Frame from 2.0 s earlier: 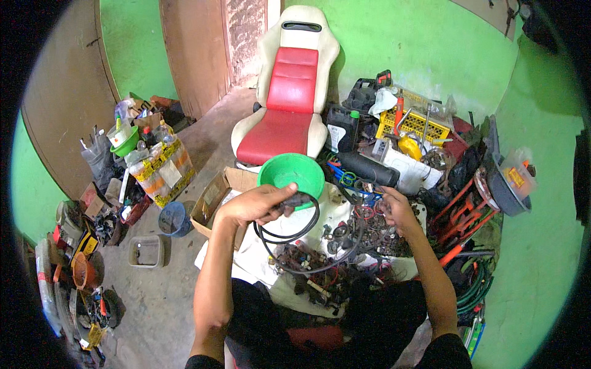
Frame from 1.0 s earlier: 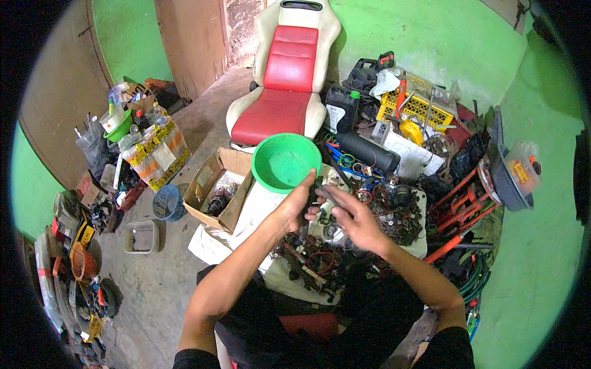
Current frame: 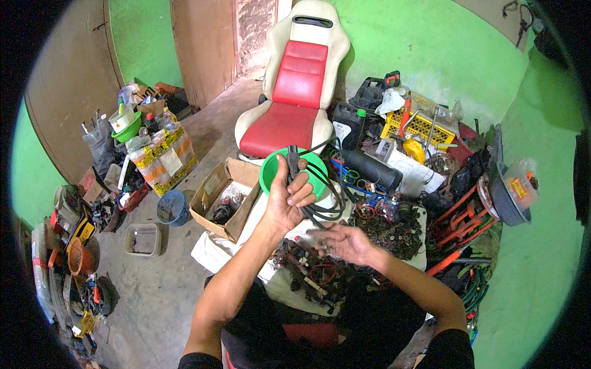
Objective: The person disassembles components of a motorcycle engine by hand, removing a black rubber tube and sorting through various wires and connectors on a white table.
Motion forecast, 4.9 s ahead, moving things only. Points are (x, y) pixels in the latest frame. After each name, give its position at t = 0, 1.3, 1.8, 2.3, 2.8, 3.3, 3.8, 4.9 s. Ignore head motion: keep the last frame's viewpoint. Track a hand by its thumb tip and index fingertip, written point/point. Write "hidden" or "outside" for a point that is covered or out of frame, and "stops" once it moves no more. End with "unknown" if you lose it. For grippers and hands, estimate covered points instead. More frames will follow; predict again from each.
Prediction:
black coiled power cable: (319, 186) (329, 201) (341, 216) (296, 229) (230, 203) stops
left hand: (279, 156)/(302, 163) (316, 178)/(311, 183) (329, 198)/(322, 204) (273, 222)/(269, 224) (222, 216)/(216, 212) (275, 215)/(277, 211) (321, 220)/(322, 213) (328, 230)/(329, 220)
right hand: (334, 233)/(318, 230) (362, 206)/(353, 204) (364, 208)/(363, 207) (319, 230)/(320, 223) (245, 214)/(250, 200) (315, 224)/(312, 216) (383, 203)/(384, 201) (376, 214)/(375, 215)

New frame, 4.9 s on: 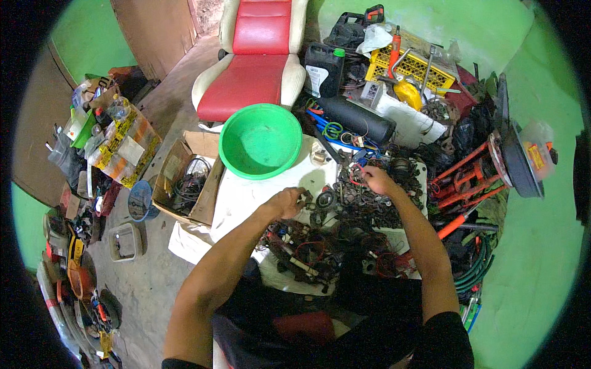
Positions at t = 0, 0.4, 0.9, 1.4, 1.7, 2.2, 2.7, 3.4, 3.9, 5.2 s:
short red looped wire: (356, 174) (329, 186) (321, 192) (312, 198) (312, 193) (312, 193) (312, 194) (302, 215) (343, 151) (304, 184)
blue wire with silver metal fitting: (367, 166) (367, 166) (367, 166) (367, 166) (367, 166) (367, 166) (375, 172) (306, 254) (301, 215) (313, 161)
left hand: (304, 205)/(304, 191) (324, 167)/(323, 170) (312, 185)/(313, 181) (301, 191)/(303, 188) (303, 187)/(303, 184) (304, 186)/(306, 181) (306, 185)/(308, 181) (300, 177)/(317, 176) (311, 199)/(312, 200) (301, 117)/(305, 112)
right hand: (361, 175)/(360, 176) (334, 180)/(332, 185) (375, 185)/(371, 172) (374, 189)/(375, 177) (371, 181)/(374, 174) (389, 178)/(387, 175) (389, 164)/(390, 164) (315, 207)/(316, 196) (364, 132)/(353, 136) (292, 233)/(291, 209)

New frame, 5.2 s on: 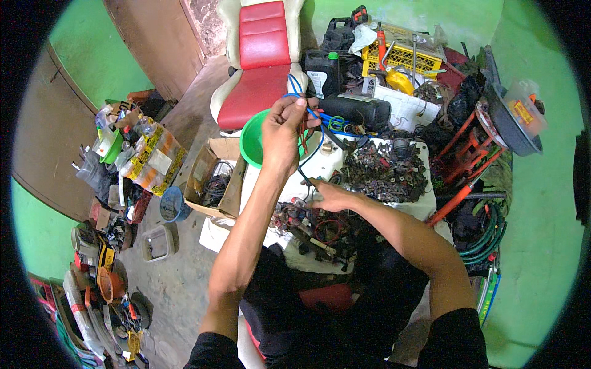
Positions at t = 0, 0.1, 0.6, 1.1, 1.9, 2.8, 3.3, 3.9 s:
short red looped wire: (303, 137) (301, 130) (347, 155) (274, 139) hidden (309, 225) stops
blue wire with silver metal fitting: (309, 125) (302, 114) (357, 129) (308, 149) (341, 155) (320, 185) (265, 156) (276, 158)
left hand: (301, 100)/(305, 98) (293, 96)/(295, 93) (352, 131)/(352, 124) (265, 126)/(263, 119) (359, 184)/(343, 157) (319, 171)/(321, 150) (249, 132)/(271, 134) (277, 143)/(293, 152)
right hand: (310, 204)/(309, 186) (316, 189)/(316, 186) (306, 194)/(302, 177) (347, 169)/(348, 169) (364, 119)/(347, 121) (323, 177)/(315, 156) (333, 156)/(336, 156) (382, 119)/(383, 118)

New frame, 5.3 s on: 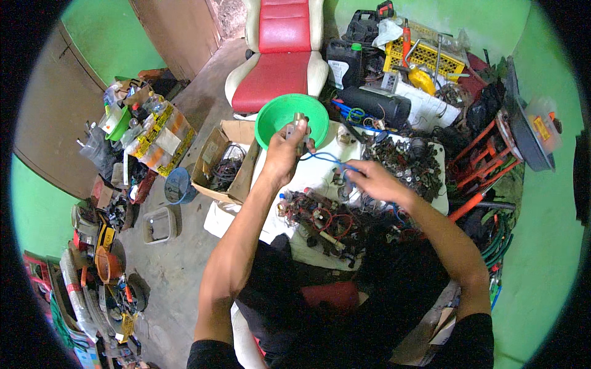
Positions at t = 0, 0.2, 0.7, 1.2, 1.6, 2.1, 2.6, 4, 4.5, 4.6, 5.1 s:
blue wire with silver metal fitting: (297, 131) (291, 129) (291, 134) (341, 169) (350, 180) (347, 182) (350, 173) (348, 176) (344, 185) (344, 183) (353, 178)
left hand: (303, 120)/(303, 124) (293, 114)/(300, 123) (302, 131)/(284, 118) (343, 139)/(342, 148) (364, 191)/(359, 173) (351, 192)/(345, 170) (353, 184)/(344, 163) (348, 167)/(345, 163) (350, 199)/(347, 179) (344, 193)/(344, 174) (353, 195)/(351, 167)
right hand: (346, 173)/(340, 172) (351, 171)/(347, 173) (340, 179)/(335, 176) (379, 149)/(378, 142) (380, 150)/(376, 142) (367, 161)/(363, 149) (389, 133)/(389, 126) (355, 169)/(359, 154) (357, 186)/(357, 177) (368, 186)/(367, 178) (366, 158)/(366, 163)

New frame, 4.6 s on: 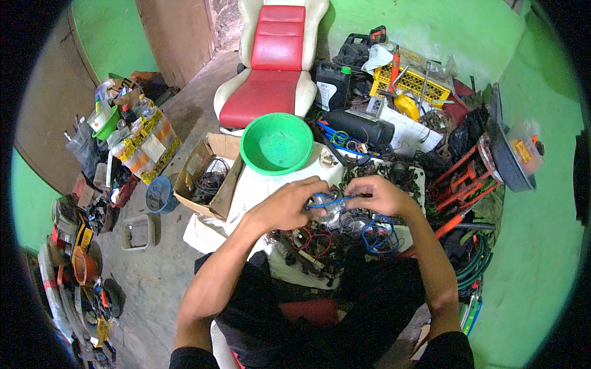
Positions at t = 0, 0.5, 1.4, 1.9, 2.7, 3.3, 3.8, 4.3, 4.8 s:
blue wire with silver metal fitting: (325, 204) (335, 199) (236, 130) (180, 133) (235, 130) (339, 204) (337, 180) (311, 164) (332, 197)
left hand: (325, 214)/(325, 196) (335, 215)/(333, 189) (218, 127)/(232, 120) (175, 133)/(177, 133) (236, 128)/(228, 125) (331, 193)/(331, 188) (332, 176)/(335, 172) (313, 164)/(308, 150) (333, 197)/(337, 181)
right hand: (349, 208)/(347, 200) (347, 180)/(347, 185) (341, 191)/(339, 188) (379, 173)/(368, 181) (303, 233)/(296, 219) (381, 154)/(382, 144) (349, 176)/(347, 171) (314, 224)/(309, 214) (355, 177)/(354, 169)

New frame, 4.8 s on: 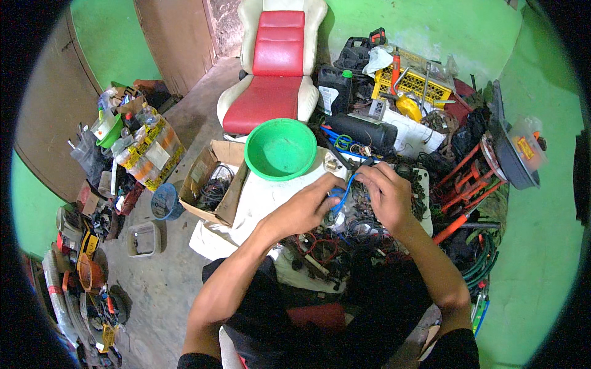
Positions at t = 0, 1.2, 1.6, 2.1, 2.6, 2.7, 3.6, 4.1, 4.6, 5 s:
blue wire with silver metal fitting: (338, 201) (338, 193) (339, 186) (324, 174) (348, 196) (348, 195) (286, 146) (311, 164) (350, 211) (344, 179)
left hand: (340, 201)/(343, 186) (334, 195)/(340, 180) (333, 188)/(336, 171) (321, 177)/(323, 161) (344, 200)/(344, 181) (349, 198)/(343, 179) (276, 141)/(277, 142) (316, 175)/(305, 151) (348, 224)/(356, 201) (342, 182)/(338, 165)
right hand: (361, 181)/(360, 173) (358, 187)/(357, 175) (345, 193)/(342, 187) (329, 222)/(326, 210) (355, 182)/(355, 175) (355, 180)/(355, 174) (345, 201)/(334, 187) (357, 191)/(347, 191) (359, 177)/(355, 178) (367, 168)/(368, 168)

